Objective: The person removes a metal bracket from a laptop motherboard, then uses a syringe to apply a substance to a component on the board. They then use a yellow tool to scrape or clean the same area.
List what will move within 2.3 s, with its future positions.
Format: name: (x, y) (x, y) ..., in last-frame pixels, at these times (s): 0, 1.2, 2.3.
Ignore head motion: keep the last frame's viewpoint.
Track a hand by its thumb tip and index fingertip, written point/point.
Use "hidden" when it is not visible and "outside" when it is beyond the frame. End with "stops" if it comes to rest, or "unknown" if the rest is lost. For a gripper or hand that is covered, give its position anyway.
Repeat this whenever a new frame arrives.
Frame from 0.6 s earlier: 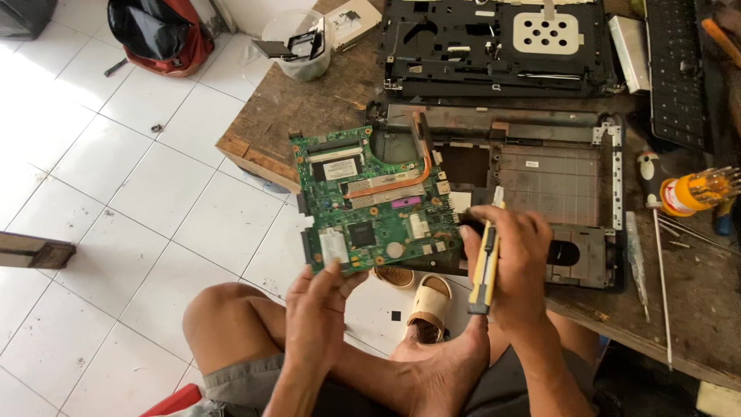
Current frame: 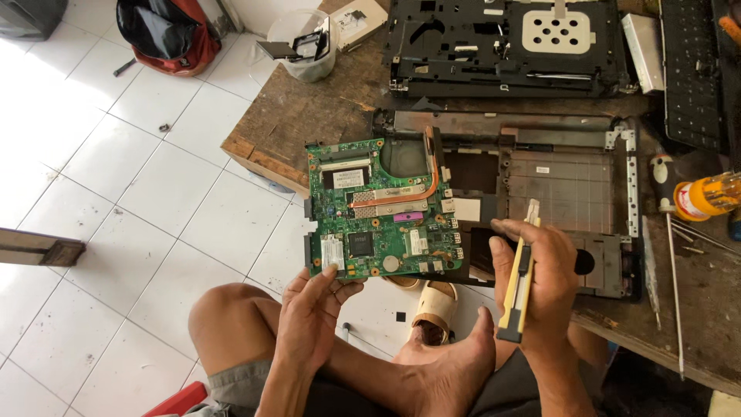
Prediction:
yellow utility knife: (519, 278) (503, 259) (460, 340)
black laptop bottom case: (518, 203) (516, 187) (496, 193)
left hand: (332, 270)/(330, 270) (336, 266)/(323, 272) (384, 271)/(385, 266)
right hand: (497, 240)/(503, 228) (522, 273)/(503, 226) (421, 304)/(425, 279)

